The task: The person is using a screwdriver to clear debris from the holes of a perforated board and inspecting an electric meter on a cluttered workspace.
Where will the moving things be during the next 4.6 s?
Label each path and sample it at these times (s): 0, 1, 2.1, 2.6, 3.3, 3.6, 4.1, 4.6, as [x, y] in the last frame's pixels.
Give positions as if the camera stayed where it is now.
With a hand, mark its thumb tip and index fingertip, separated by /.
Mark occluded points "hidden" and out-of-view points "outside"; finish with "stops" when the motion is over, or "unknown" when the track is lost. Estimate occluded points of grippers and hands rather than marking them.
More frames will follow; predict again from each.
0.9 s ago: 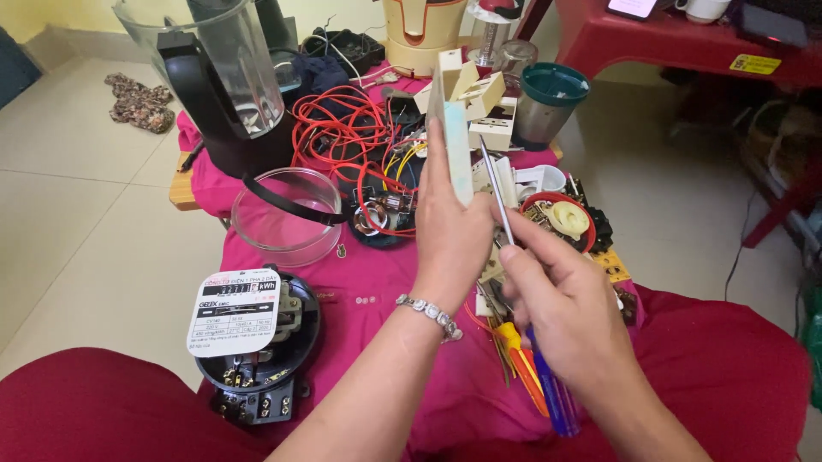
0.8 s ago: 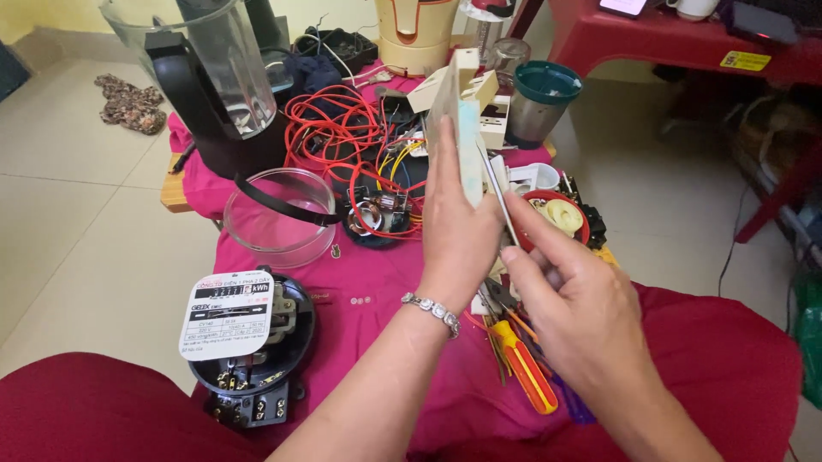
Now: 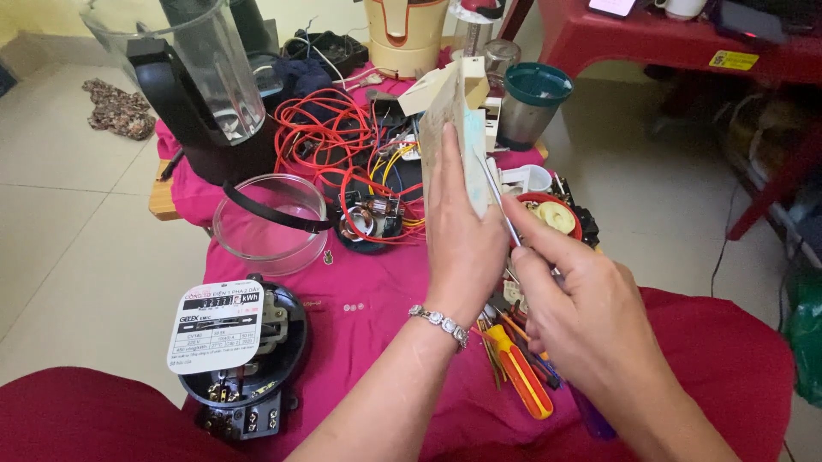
cream plastic board with pale blue edge: [464, 151] [449, 145] [452, 151] [448, 149] [446, 154] [450, 157] [445, 153] [440, 150]
long screwdriver with blue-purple handle: [519, 244] [503, 256] [505, 243] [504, 239] [500, 230] [504, 220] [497, 225] [494, 236]
left hand: [491, 206]/[447, 128] [474, 209]/[431, 128] [483, 208]/[436, 133] [480, 207]/[428, 131] [475, 216]/[429, 138] [477, 221]/[433, 139] [476, 219]/[425, 138] [471, 208]/[423, 134]
right hand: [522, 259]/[499, 206] [512, 274]/[484, 219] [513, 257]/[489, 205] [509, 254]/[487, 203] [508, 245]/[487, 198] [512, 230]/[490, 179] [502, 238]/[481, 190] [500, 252]/[479, 205]

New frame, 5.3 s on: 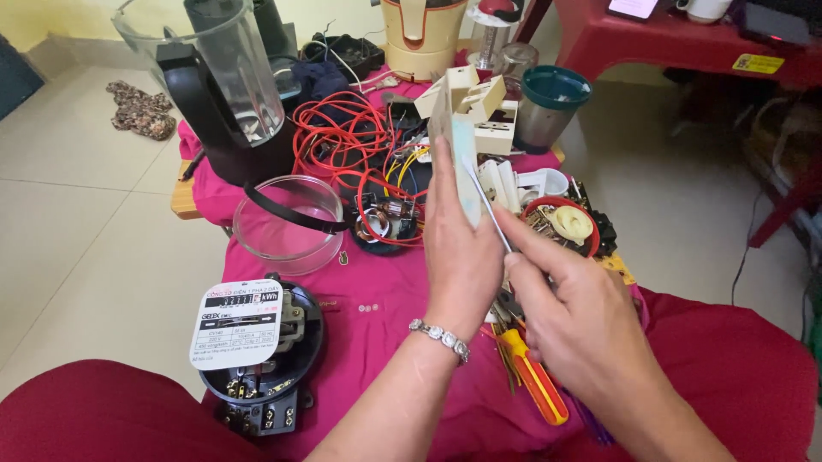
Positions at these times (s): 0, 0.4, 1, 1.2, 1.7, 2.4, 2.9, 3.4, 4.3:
cream plastic board with pale blue edge: [456, 155] [462, 160] [465, 160] [470, 164] [464, 162] [463, 159] [464, 157] [471, 157] [487, 162]
long screwdriver with blue-purple handle: [510, 250] [511, 245] [511, 242] [512, 231] [512, 242] [509, 233] [514, 253] [523, 271] [540, 270]
left hand: [486, 216]/[439, 141] [490, 222]/[443, 145] [494, 220]/[448, 145] [496, 228]/[452, 147] [495, 220]/[448, 145] [489, 226]/[447, 143] [496, 219]/[444, 143] [497, 227]/[455, 142] [522, 215]/[478, 142]
right hand: [514, 269]/[497, 221] [518, 259]/[499, 211] [517, 255]/[498, 206] [517, 246]/[496, 199] [519, 259]/[500, 211] [519, 250]/[496, 201] [523, 272]/[502, 228] [529, 294]/[513, 239] [544, 291]/[525, 232]

